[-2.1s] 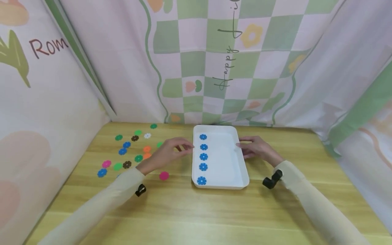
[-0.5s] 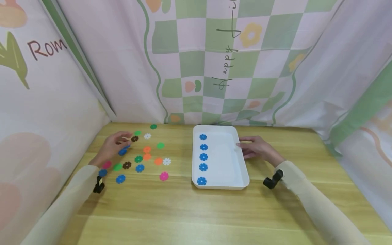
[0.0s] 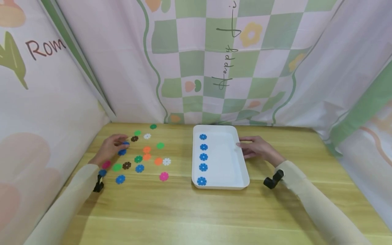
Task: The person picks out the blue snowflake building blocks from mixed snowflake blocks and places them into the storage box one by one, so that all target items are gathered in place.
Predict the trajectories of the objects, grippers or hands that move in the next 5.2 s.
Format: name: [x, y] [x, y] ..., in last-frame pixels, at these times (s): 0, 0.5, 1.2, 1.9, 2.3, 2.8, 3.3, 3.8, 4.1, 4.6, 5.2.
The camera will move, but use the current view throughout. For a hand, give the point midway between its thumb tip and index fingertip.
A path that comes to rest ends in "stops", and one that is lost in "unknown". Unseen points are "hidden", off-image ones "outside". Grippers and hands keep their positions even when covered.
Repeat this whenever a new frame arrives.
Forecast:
blue snowflake block: [126, 144] [125, 143] [128, 142] [140, 137] [156, 134] [176, 131] [198, 134] [207, 137] [209, 138] stops
left hand: [136, 141] [136, 143] [137, 141] [148, 133] [164, 131] [183, 129] [205, 131] [216, 134] [218, 135] [217, 135] [214, 128]

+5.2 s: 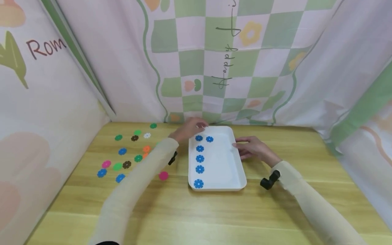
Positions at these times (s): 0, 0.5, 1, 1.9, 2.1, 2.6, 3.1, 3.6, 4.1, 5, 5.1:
blue snowflake block: [122, 151] [122, 151] [122, 151] [122, 151] [120, 151] [118, 152] [119, 151] [123, 151] [140, 140] [204, 143] [206, 145]
left hand: [214, 128] [193, 130] [162, 135] [133, 148] [133, 150] [128, 149] [128, 152] [132, 149] [147, 138] [213, 140] [216, 142]

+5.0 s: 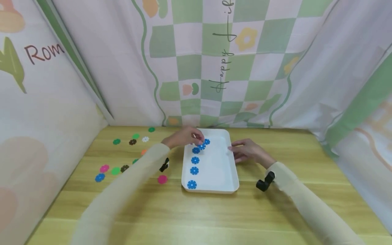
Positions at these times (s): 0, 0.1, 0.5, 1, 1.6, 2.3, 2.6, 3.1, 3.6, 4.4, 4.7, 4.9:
left hand: [211, 143] [214, 145] [217, 147] [215, 142] [195, 135] [166, 140] [159, 149] [153, 167] [149, 170] stops

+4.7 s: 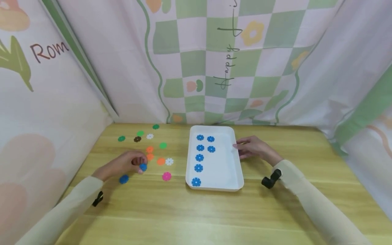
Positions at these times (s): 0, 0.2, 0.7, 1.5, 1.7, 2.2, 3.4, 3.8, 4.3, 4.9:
blue snowflake block: [143, 167] [144, 167] [151, 158] [176, 145] [181, 144] [204, 151] [212, 160] stops
left hand: [154, 169] [155, 168] [158, 155] [184, 142] [189, 141] [212, 148] [219, 151] [212, 145] [193, 142] [152, 150]

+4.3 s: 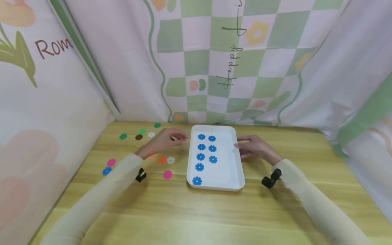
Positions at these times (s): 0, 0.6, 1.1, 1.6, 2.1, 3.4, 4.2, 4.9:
blue snowflake block: [125, 177] [125, 177] [125, 177] [127, 175] [128, 174] [157, 149] [194, 147] [212, 167]
left hand: [195, 141] [154, 149] [139, 171] [138, 174] [138, 175] [164, 147] [202, 143] [222, 163]

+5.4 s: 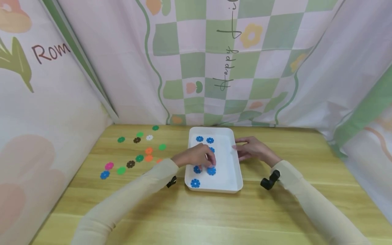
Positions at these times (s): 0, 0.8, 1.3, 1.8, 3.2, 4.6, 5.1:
blue snowflake block: [105, 175] [105, 175] [105, 175] hidden [102, 171] [105, 165] [125, 149]
left hand: [222, 166] [211, 157] [193, 150] [166, 153] [116, 171] [113, 163] [132, 147]

